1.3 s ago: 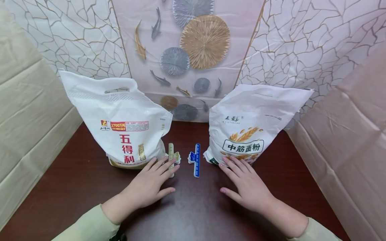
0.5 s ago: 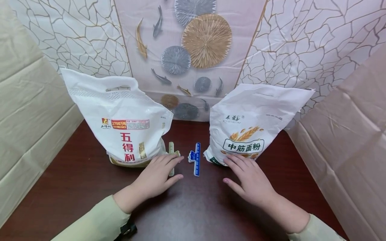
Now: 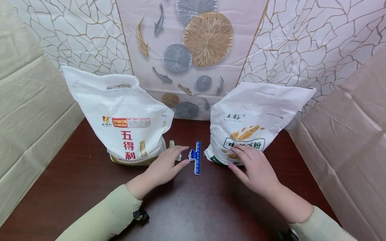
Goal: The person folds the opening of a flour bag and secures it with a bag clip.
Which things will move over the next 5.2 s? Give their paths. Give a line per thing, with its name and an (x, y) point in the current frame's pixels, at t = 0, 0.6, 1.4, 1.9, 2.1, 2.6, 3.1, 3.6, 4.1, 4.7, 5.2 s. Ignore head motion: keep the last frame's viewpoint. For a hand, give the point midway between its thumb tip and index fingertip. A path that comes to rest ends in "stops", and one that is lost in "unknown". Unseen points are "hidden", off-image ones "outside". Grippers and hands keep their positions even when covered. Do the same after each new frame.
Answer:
left hand: (193, 154) (203, 144) (213, 130) (216, 123) (217, 120) (221, 119) (220, 120) (219, 119) (219, 116) (225, 118) (225, 118)
right hand: (233, 156) (248, 132) (265, 105) (266, 89) (263, 87) (260, 88) (260, 88) (266, 87) (268, 90) (265, 89) (247, 103)

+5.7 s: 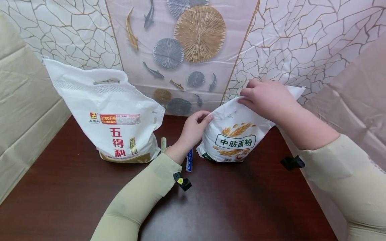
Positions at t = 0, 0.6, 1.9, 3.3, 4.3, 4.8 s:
left hand: (217, 116) (216, 115) (216, 116) (193, 141) (189, 152) (189, 150)

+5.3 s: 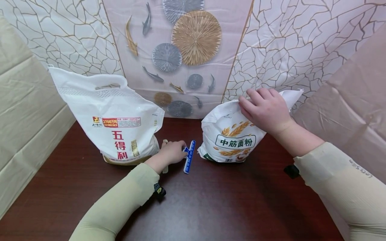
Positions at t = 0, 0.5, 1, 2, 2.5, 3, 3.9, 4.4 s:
blue bag clip: (189, 156) (187, 155) (186, 146) (187, 130) (188, 130) (190, 127) (193, 125) (195, 124)
left hand: (191, 149) (191, 147) (189, 140) (187, 129) (188, 127) (190, 126) (193, 123) (196, 120)

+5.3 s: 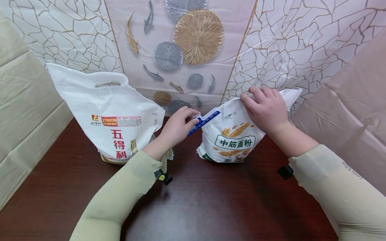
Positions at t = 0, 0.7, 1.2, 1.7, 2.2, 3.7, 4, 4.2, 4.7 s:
blue bag clip: (203, 122) (208, 120) (211, 118) (213, 117) (217, 113) (220, 112) stops
left hand: (203, 117) (208, 116) (211, 114) (212, 113) (217, 109) (219, 109) stops

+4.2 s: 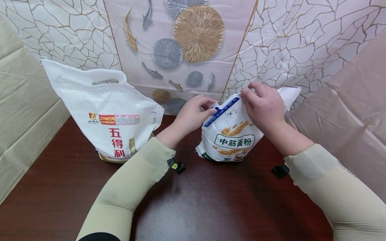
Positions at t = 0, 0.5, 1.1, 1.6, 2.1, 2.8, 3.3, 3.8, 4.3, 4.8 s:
left hand: (220, 107) (220, 107) (220, 106) (218, 108) (209, 115) (194, 125) (185, 132) (179, 141) (167, 135) (146, 122)
right hand: (246, 93) (246, 93) (246, 94) (246, 93) (247, 92) (244, 98) (220, 124) (204, 147) (195, 147) (182, 140)

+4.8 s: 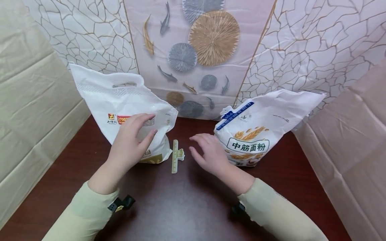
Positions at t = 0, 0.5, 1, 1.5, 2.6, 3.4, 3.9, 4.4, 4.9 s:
left hand: (160, 123) (145, 105) (132, 85) (136, 76) (133, 79) (142, 89) (139, 94) (141, 100) (140, 99)
right hand: (194, 143) (188, 137) (182, 127) (175, 121) (176, 117) (174, 122) (173, 123) stops

